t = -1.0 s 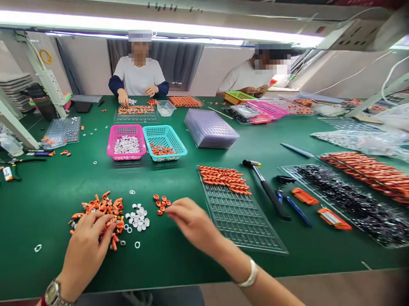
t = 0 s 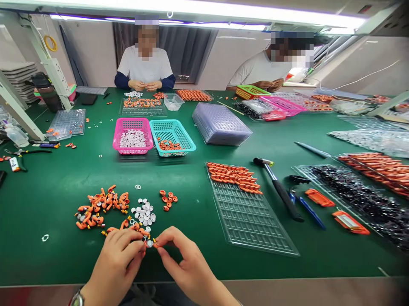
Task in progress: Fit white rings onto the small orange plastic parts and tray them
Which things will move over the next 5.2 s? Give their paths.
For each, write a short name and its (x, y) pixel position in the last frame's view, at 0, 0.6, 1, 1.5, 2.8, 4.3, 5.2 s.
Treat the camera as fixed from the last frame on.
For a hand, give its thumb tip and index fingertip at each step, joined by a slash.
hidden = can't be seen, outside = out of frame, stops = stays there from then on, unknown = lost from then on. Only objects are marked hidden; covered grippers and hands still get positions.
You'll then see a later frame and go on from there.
orange plastic part with silver disc: hidden hidden (151, 243) (162, 247) (166, 260) (159, 257) (186, 258)
small bunch of orange plastic parts: (131, 230) (146, 235) (126, 231) (134, 236) (124, 233) stops
left hand: (137, 248)/(146, 249) (139, 237)/(145, 229) (130, 236)/(134, 230) (128, 233)/(136, 232) (149, 260)/(154, 262) (149, 256)/(154, 265) (157, 258)/(155, 269)
right hand: (162, 248)/(158, 249) (155, 234)/(148, 230) (157, 243)/(150, 240) (166, 240)/(157, 238) (166, 259)/(160, 263) (164, 252)/(162, 263) (184, 252)/(184, 262)

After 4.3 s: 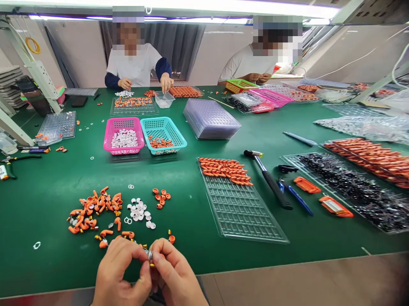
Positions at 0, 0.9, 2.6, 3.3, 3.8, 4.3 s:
orange plastic part with silver disc: (151, 257) (177, 256) (183, 284) (182, 285) (180, 287) (179, 289)
left hand: (141, 257)/(146, 266) (150, 258)/(148, 269) (169, 278)/(181, 282) unknown
right hand: (155, 252)/(155, 262) (175, 250)/(176, 260) (182, 273)/(177, 277) (186, 280)/(178, 280) (181, 280)/(175, 281) (180, 282)/(174, 282)

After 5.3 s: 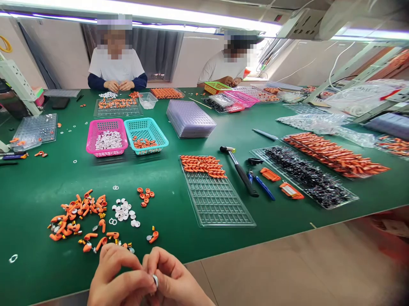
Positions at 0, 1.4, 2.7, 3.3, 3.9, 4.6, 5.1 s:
orange plastic part with silver disc: (155, 281) (154, 284) (158, 266) (156, 267) (162, 265) (160, 266) (156, 268)
small white plastic ring: (137, 224) (137, 224) (137, 224) (137, 224) (139, 239) (141, 262) (141, 264)
left hand: (145, 277)/(150, 286) (145, 279)/(150, 284) (134, 272)/(143, 280) (139, 255)/(142, 252) (138, 226)/(143, 230) (143, 268)/(145, 263) (138, 267)/(144, 265)
right hand: (156, 272)/(153, 275) (155, 275)/(152, 278) (162, 260)/(158, 265) (152, 263)/(161, 270) (160, 258)/(167, 266) (154, 263)/(158, 271) (150, 264)/(152, 272)

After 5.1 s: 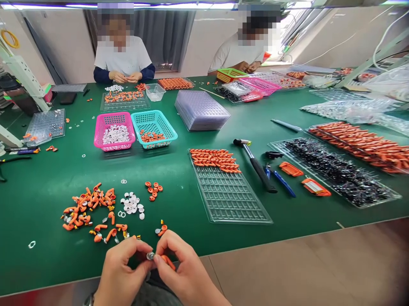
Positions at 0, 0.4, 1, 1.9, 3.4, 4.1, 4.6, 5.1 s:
orange plastic part with silver disc: (165, 260) (165, 261) (164, 260) (178, 253) (179, 248) (173, 260) (168, 257) (167, 264)
small white plastic ring: (150, 256) (150, 258) (152, 259) (168, 251) (167, 244) hidden hidden hidden
round orange cap: (152, 198) (152, 198) (152, 198) (152, 198) (165, 249) (161, 256) (158, 261) (156, 261)
left hand: (147, 258)/(153, 257) (148, 258)/(154, 259) (147, 261)/(147, 244) (154, 248)/(160, 240) (169, 255)/(171, 245) (155, 262)/(161, 252) (152, 266)/(159, 260) (147, 272)/(160, 271)
right hand: (159, 256)/(161, 264) (158, 259)/(161, 265) (158, 259)/(162, 265) (172, 249)/(175, 259) (171, 243)/(172, 252) (164, 256)/(167, 267) (161, 260)/(163, 260) (159, 264)/(163, 270)

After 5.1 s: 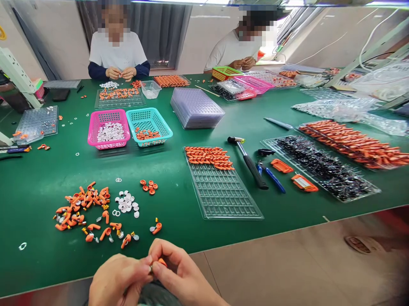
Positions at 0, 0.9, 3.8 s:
orange plastic part with silver disc: (160, 263) (147, 260) (154, 267)
left hand: (141, 271)/(152, 270) (143, 265)/(138, 253) (150, 269)/(159, 259)
right hand: (151, 263)/(157, 269) (150, 261)/(155, 252) (156, 271)/(160, 260)

